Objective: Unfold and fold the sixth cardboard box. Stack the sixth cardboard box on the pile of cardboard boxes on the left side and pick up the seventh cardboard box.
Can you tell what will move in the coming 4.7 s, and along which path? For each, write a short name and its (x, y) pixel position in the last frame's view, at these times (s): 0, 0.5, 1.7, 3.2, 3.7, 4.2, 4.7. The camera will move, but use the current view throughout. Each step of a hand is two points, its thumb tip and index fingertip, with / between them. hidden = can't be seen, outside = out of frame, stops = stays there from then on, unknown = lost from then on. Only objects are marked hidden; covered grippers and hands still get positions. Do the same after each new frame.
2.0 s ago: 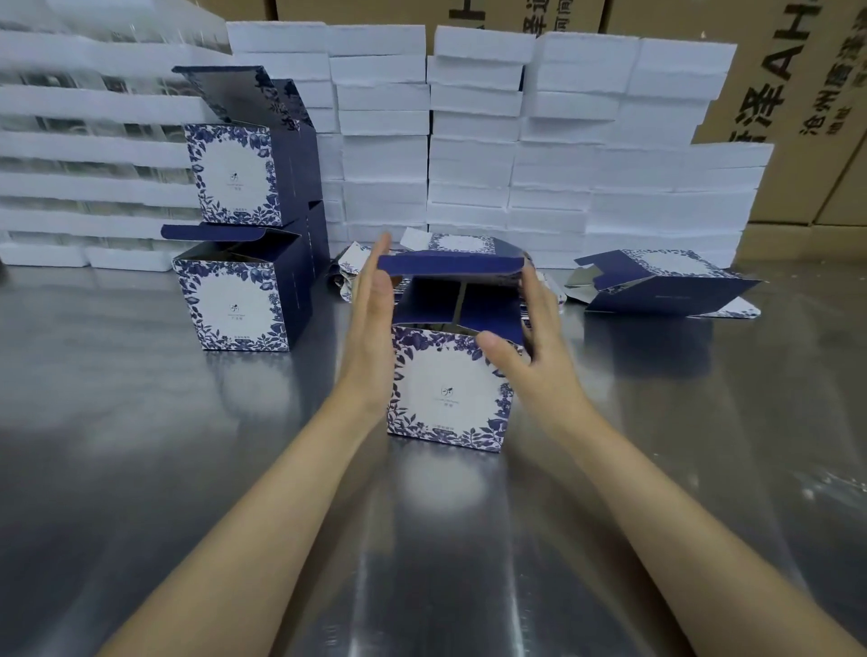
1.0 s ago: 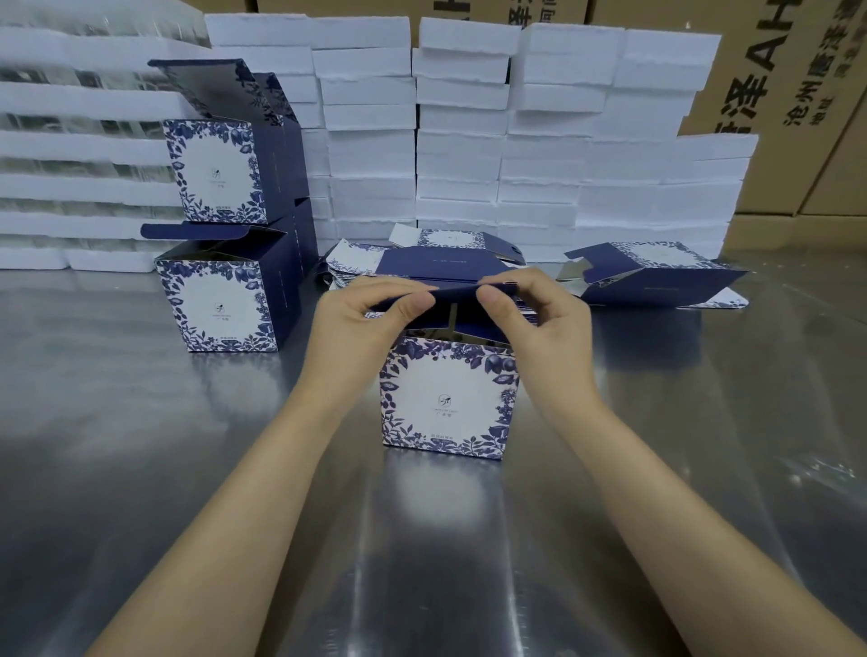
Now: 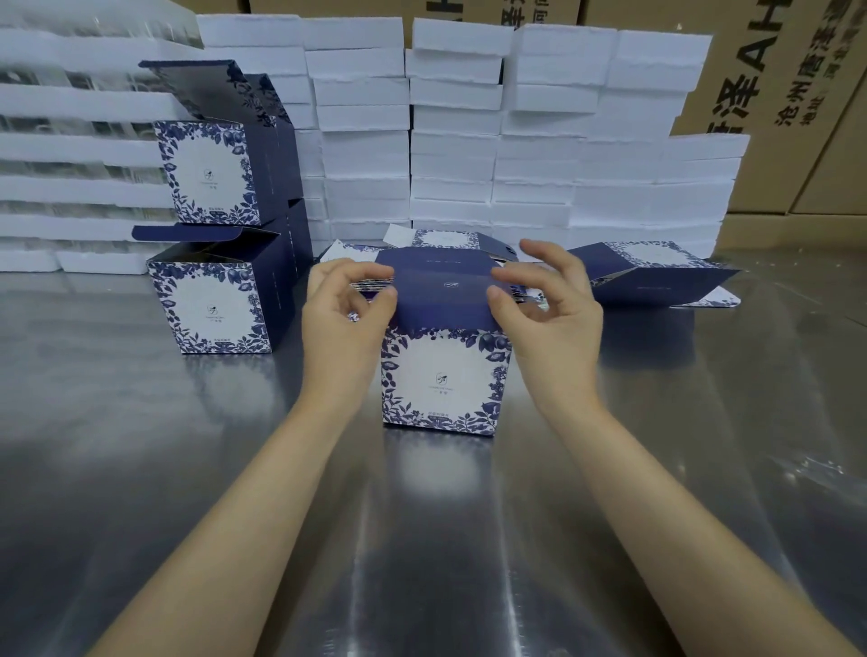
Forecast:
navy floral cardboard box: (444, 355) (432, 343) (206, 185) (191, 189) stops
navy floral cardboard box: (439, 249) (439, 249) (439, 249) (519, 126) (492, 295) (429, 367) (428, 398)
left hand: (389, 286)/(393, 271) (395, 343)/(383, 283) (260, 197)/(134, 112) (403, 336)/(421, 333) (419, 331)/(436, 339) (410, 357)/(409, 320) (415, 373)/(387, 359)
right hand: (492, 293)/(492, 272) (471, 327)/(460, 289) (419, 370)/(402, 326) (602, 177)/(606, 159) (520, 253)/(508, 229) (426, 365)/(414, 350) (436, 394)/(439, 356)

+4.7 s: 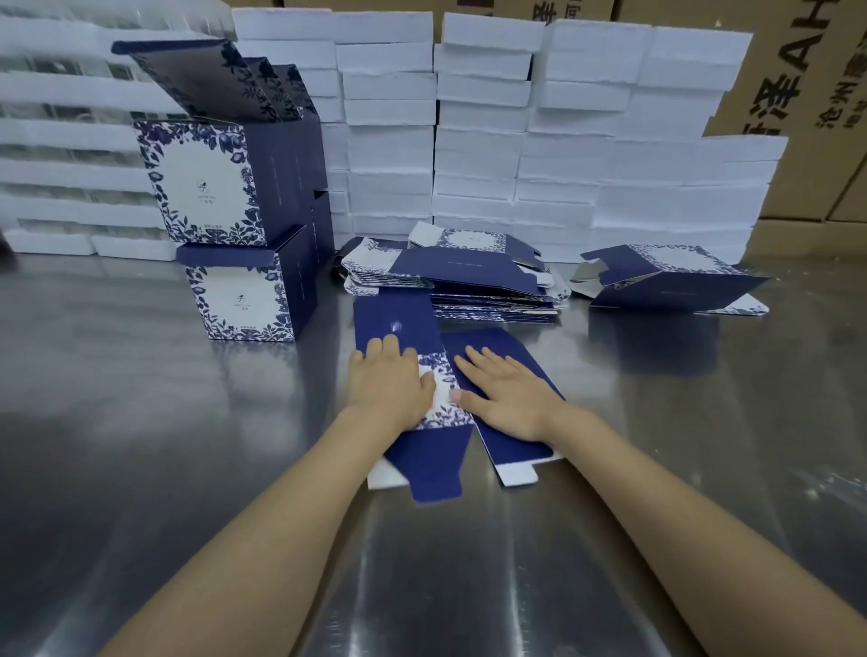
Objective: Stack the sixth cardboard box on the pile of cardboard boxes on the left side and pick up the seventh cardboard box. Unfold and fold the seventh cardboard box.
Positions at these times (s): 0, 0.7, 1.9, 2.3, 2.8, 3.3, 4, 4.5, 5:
navy floral cardboard box: (444, 393) (465, 400) (530, 308) (481, 303) (492, 303) (489, 310) (475, 302) (489, 309) (494, 318)
left hand: (432, 368)/(404, 352) (444, 363)/(381, 333) (491, 383)/(479, 301) (431, 320)/(440, 308) (422, 314)/(430, 315) (410, 309)/(421, 303) (394, 294)/(408, 301) (441, 326)/(439, 325) (420, 353)/(466, 282)
right hand: (452, 389)/(456, 352) (492, 372)/(515, 343) (568, 320)/(546, 307) (518, 335)/(508, 298) (561, 313)/(563, 292) (572, 314)/(584, 289) (524, 355)/(548, 267) (538, 319)/(576, 270) (554, 325)/(540, 324)

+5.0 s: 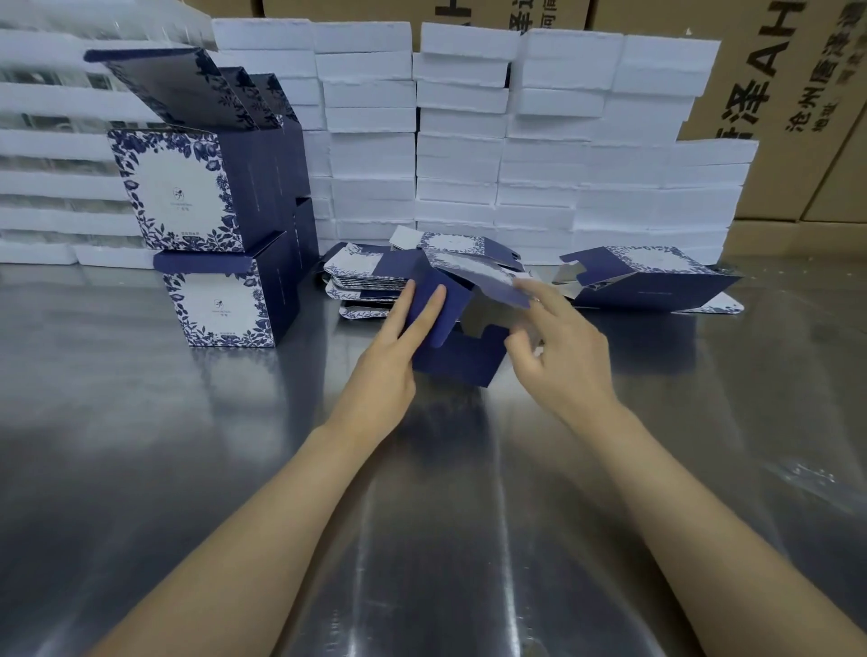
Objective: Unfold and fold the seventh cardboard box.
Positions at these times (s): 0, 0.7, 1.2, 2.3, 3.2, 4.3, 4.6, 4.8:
navy floral cardboard box: (467, 320) (489, 329) (484, 332) (500, 334) (492, 328) (496, 331) (487, 328) (483, 318)
left hand: (397, 355)/(438, 285) (424, 373)/(469, 314) (429, 377)/(471, 318) (449, 379)/(482, 337) (424, 372)/(467, 312) (437, 376)/(465, 322) (446, 375)/(460, 317) (444, 369)/(454, 309)
right hand: (525, 325)/(514, 325) (523, 312)/(524, 294) (478, 357)/(503, 287) (503, 331)/(516, 276) (512, 317)/(526, 269) (535, 313)/(529, 273) (521, 326)/(521, 275) (509, 330)/(520, 262)

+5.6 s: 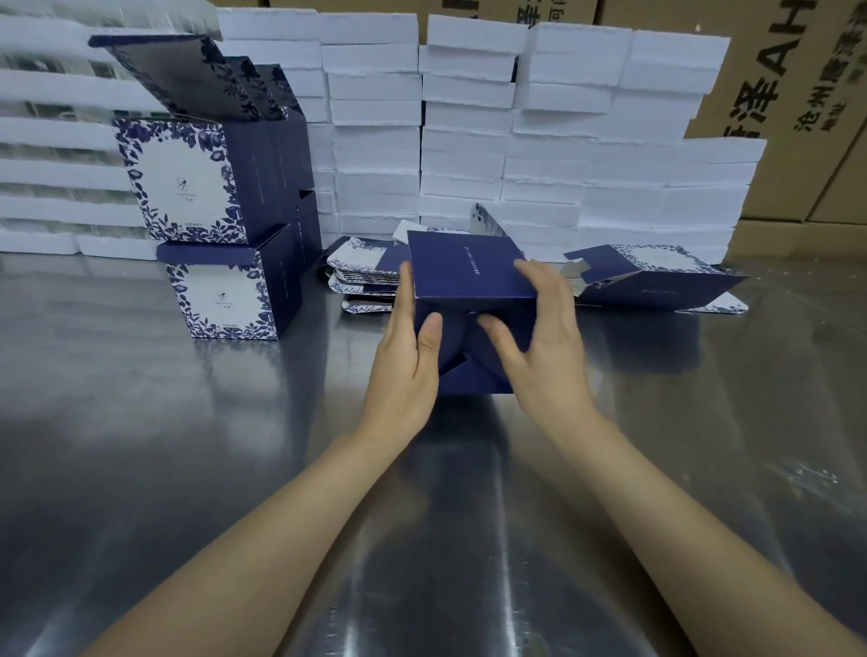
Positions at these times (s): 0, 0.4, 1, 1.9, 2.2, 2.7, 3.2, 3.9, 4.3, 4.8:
navy floral cardboard box: (469, 309) (457, 301) (460, 303) (473, 284) (456, 300) (451, 343) (444, 339) (459, 344) (456, 344) (453, 302)
left hand: (435, 312)/(404, 260) (374, 276)/(399, 248) (389, 326)/(404, 319) (428, 319)/(421, 311) (403, 339)/(408, 333) (365, 287)/(384, 300) (355, 297)/(374, 282) (408, 299)/(420, 289) (407, 283)/(401, 311) (395, 317)/(385, 264)
right hand: (487, 313)/(519, 257) (524, 298)/(517, 255) (562, 361)/(540, 356) (512, 315)/(496, 300) (485, 356)/(499, 287) (557, 304)/(541, 269) (527, 293)/(522, 277) (461, 362)/(484, 301) (512, 300)/(490, 296) (509, 322)/(516, 303)

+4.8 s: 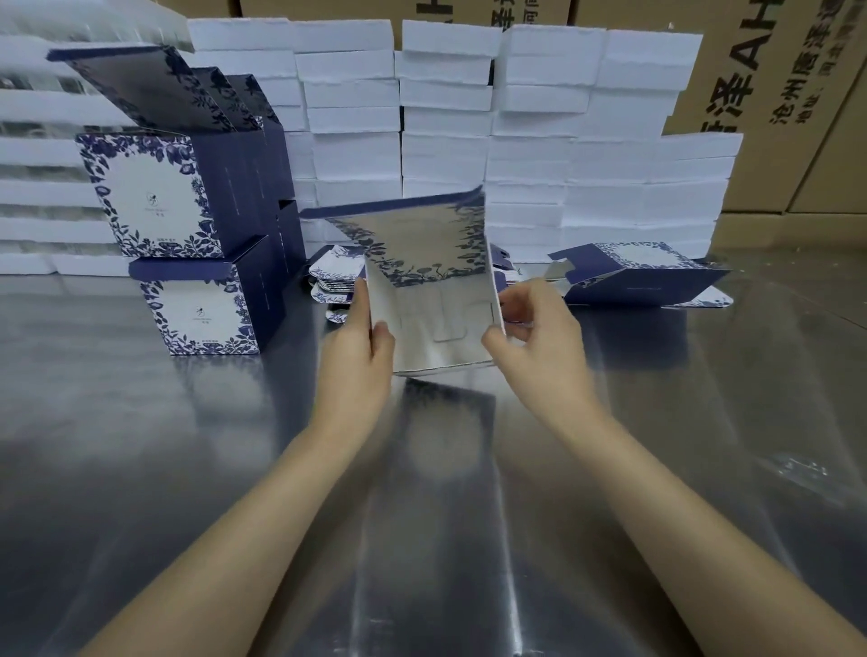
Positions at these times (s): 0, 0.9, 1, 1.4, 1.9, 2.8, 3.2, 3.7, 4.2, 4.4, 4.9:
navy floral cardboard box: (433, 309) (472, 325) (463, 330) (434, 339) (419, 315) (455, 351) (456, 365) (424, 384) (425, 383) (430, 378) (433, 368)
left hand: (375, 326)/(363, 273) (406, 330)/(419, 268) (395, 305)/(379, 265) (351, 290)/(332, 338) (360, 283)/(357, 282) (397, 323)/(388, 279) (416, 322)/(423, 323) (360, 319)/(381, 277) (375, 311)/(330, 247) (366, 302)/(387, 282) (419, 326)/(422, 313)
right hand: (491, 326)/(497, 307) (536, 296)/(564, 332) (523, 303)/(557, 338) (487, 290)/(521, 339) (528, 290)/(568, 269) (498, 309)/(553, 239) (496, 313)/(516, 246) (490, 332)/(481, 265) (470, 326)/(468, 352) (458, 324)/(460, 317) (464, 340)/(457, 315)

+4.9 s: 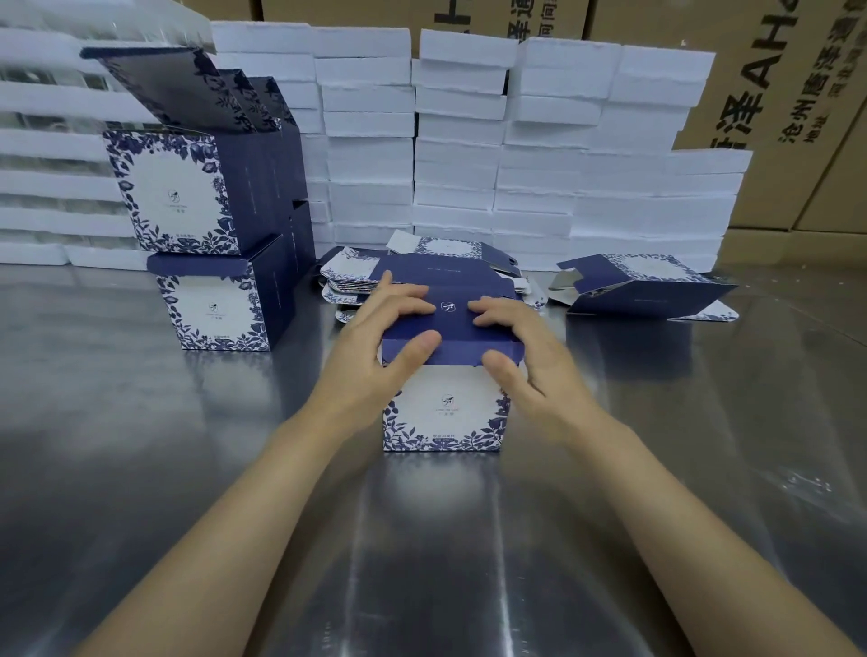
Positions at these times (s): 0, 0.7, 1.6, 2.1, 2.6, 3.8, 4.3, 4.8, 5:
navy floral cardboard box: (446, 371) (460, 384) (450, 378) (446, 369) (458, 369) (426, 358) (436, 357) stops
left hand: (434, 329)/(436, 317) (440, 293)/(445, 301) (444, 305)/(449, 312) (402, 282)/(418, 279) (415, 309)/(430, 319) (418, 309)/(354, 271) stops
right hand: (478, 345)/(471, 320) (493, 294)/(488, 321) (474, 316)/(476, 297) (505, 292)/(507, 283) (527, 293)/(511, 298) (462, 361)/(449, 321) (498, 364)/(480, 316) (506, 355)/(468, 312) (533, 351)/(497, 299)

